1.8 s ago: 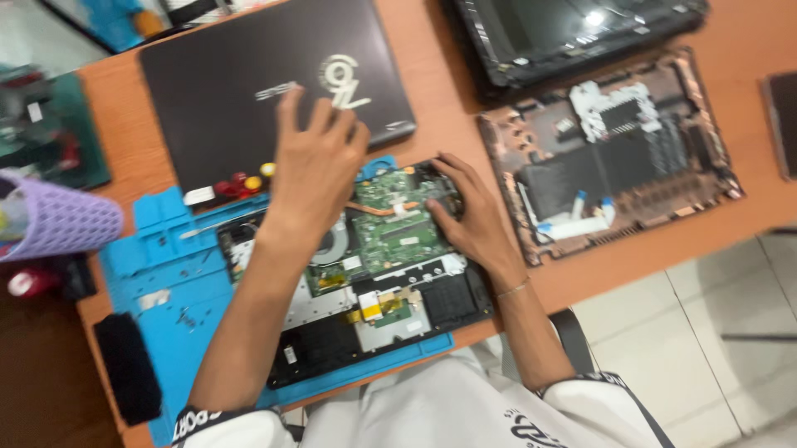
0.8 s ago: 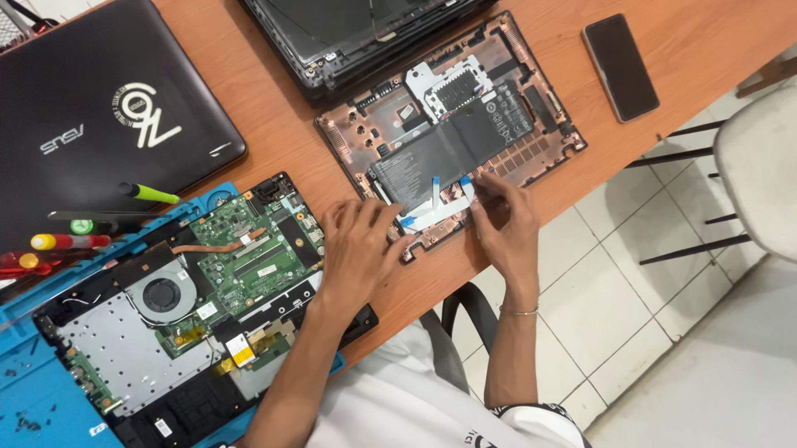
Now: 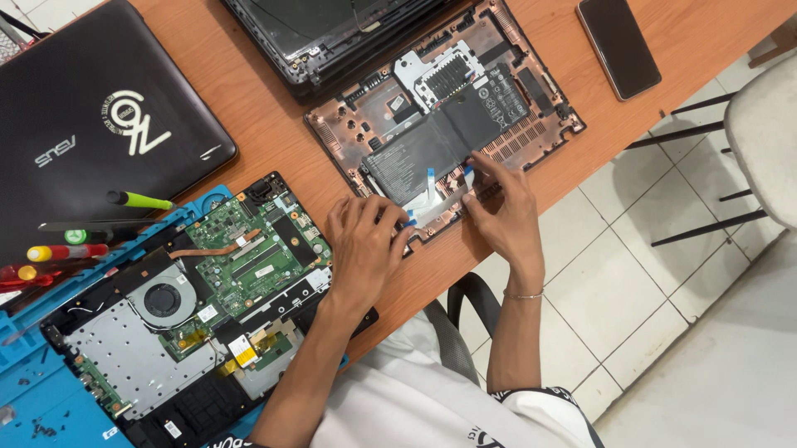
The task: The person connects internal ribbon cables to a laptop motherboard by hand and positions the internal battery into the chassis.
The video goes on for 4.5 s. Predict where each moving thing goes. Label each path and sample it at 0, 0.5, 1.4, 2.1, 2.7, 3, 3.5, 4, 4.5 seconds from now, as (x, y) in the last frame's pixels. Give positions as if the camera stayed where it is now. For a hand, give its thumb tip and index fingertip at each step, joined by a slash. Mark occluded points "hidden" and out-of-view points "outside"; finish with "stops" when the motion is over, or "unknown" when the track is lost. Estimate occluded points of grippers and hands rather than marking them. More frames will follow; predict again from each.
wide white ribbon cable with blue ends: (440, 207) (418, 218) (230, 356) (222, 357) (219, 356) (226, 355) (233, 357) (232, 360) (190, 394)
left hand: (411, 231)/(402, 220) (377, 231)/(374, 229) (188, 383)/(178, 379) (177, 384)/(164, 380) (182, 392)/(156, 377) (186, 388)/(166, 377) (193, 390)/(180, 387) (193, 381)/(174, 379) (149, 429)/(127, 433)
right hand: (466, 198)/(474, 155) (453, 197)/(456, 166) (254, 325)/(241, 312) (256, 332)/(235, 313) (254, 330)/(238, 312) (258, 328)/(243, 310) (263, 328)/(254, 319) (286, 308)/(276, 297) (227, 360)/(212, 345)

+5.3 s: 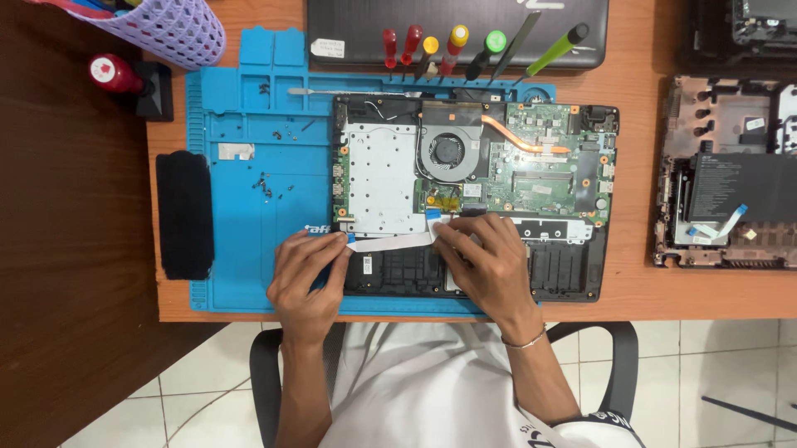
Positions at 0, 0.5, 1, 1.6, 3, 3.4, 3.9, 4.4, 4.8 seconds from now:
left hand: (346, 248)/(343, 237) (347, 245)/(344, 234) (347, 246)/(344, 233) (347, 246)/(342, 234) (343, 245)/(342, 234) (343, 245)/(341, 234) (408, 253)/(399, 236) (424, 245)/(415, 230) (422, 249)/(419, 229)

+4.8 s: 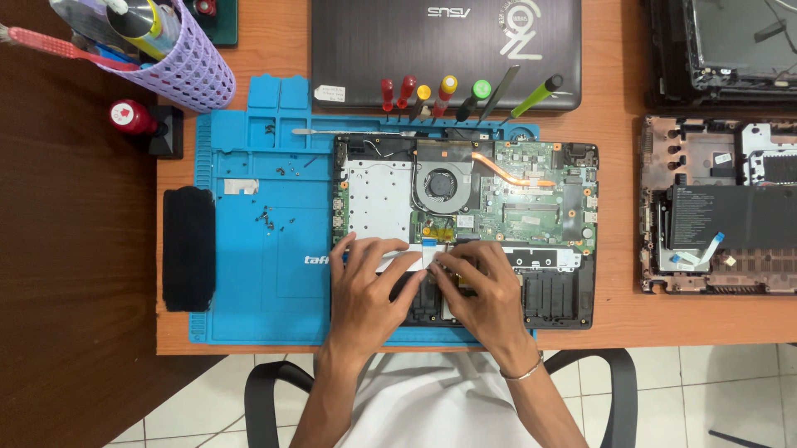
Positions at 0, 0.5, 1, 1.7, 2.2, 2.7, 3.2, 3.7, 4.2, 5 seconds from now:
wide white ribbon cable with blue ends: (398, 260) (403, 259) (404, 258) (411, 256) (412, 257) (412, 257) (411, 258) (407, 261) (388, 266) (363, 266)
left hand: (420, 275)/(417, 256) (424, 273)/(420, 256) (421, 270)/(425, 253) (421, 263)/(425, 244) (416, 259)/(424, 237) (412, 260)/(426, 237) (411, 265)/(426, 248) (410, 263)/(423, 243) (326, 256)/(332, 242) (335, 271)/(337, 258)
right hand: (437, 268)/(441, 255) (440, 265)/(442, 250) (441, 269)/(436, 250) (438, 265)/(433, 242) (440, 268)/(433, 248) (430, 258)/(422, 232) (431, 258)/(423, 232) (439, 268)/(435, 250) (440, 267)/(430, 244) (363, 266)/(355, 250)

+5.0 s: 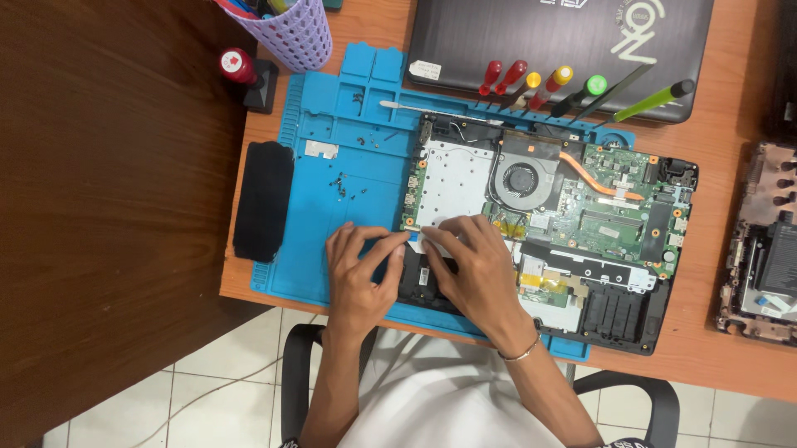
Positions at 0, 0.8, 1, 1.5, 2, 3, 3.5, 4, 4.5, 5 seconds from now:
right hand: (430, 246)/(426, 229) (429, 252)/(424, 239) (425, 255)/(419, 239) (426, 253)/(419, 236) (428, 255)/(421, 238) (430, 256)/(420, 235) (431, 256)/(420, 232) (430, 259)/(418, 233) stops

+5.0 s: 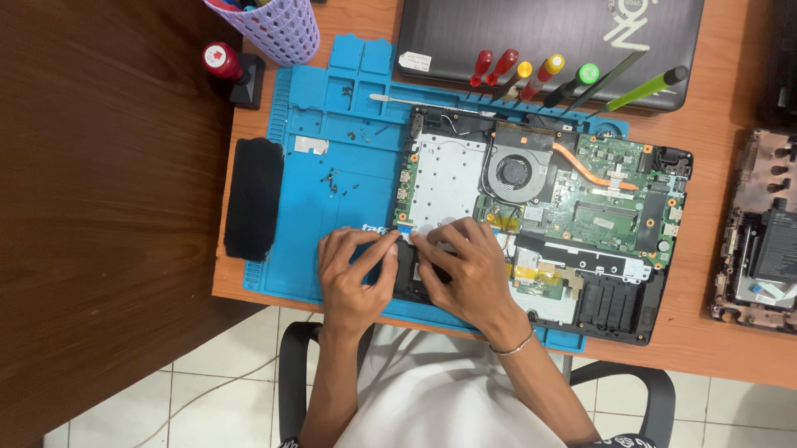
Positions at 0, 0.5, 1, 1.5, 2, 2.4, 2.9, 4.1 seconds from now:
wide white ribbon cable with blue ends: (418, 236) (417, 237) (417, 237) (416, 238) (417, 237) (417, 237) (417, 238) (446, 246)
left hand: (392, 247)/(397, 231) (392, 248)/(397, 233) (392, 247)/(397, 232) (393, 246)/(396, 231) (397, 244)/(401, 223) (394, 246)/(400, 228) (394, 245)/(401, 229) (628, 239)/(618, 241)
right hand: (423, 260)/(413, 237) (423, 260)/(412, 239) (422, 262)/(411, 239) (421, 262)/(410, 239) (421, 262)/(411, 240) (421, 261)/(410, 240) (423, 257)/(409, 232) (738, 288)/(751, 271)

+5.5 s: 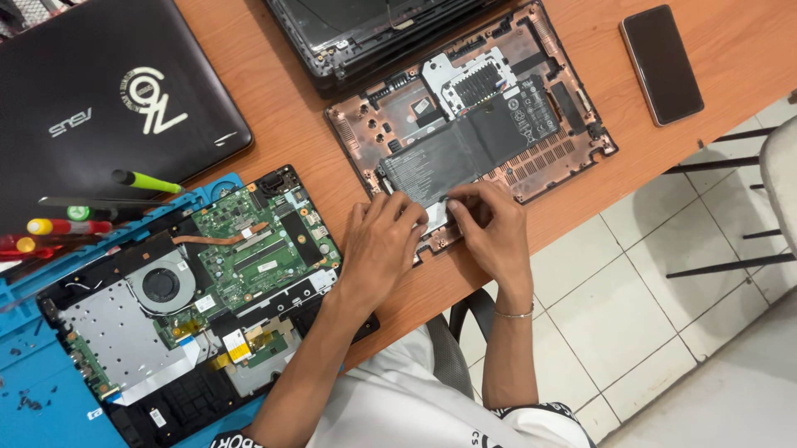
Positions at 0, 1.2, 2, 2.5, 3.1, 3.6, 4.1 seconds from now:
narrow bent white ribbon cable with blue ends: (440, 214) (290, 305) (287, 310) (290, 306) (294, 302) stops
left hand: (425, 228)/(423, 219) (252, 350)/(243, 337) (248, 353)/(236, 350) (255, 348)/(242, 348) (256, 341)/(243, 339) (256, 335)/(244, 326) (257, 334)/(247, 324)
right hand: (450, 203)/(453, 192) (268, 300)/(261, 289) (262, 295)/(254, 287) (271, 299)/(259, 288) (274, 304)/(263, 294) (275, 304)/(264, 294) (271, 302)/(256, 295)

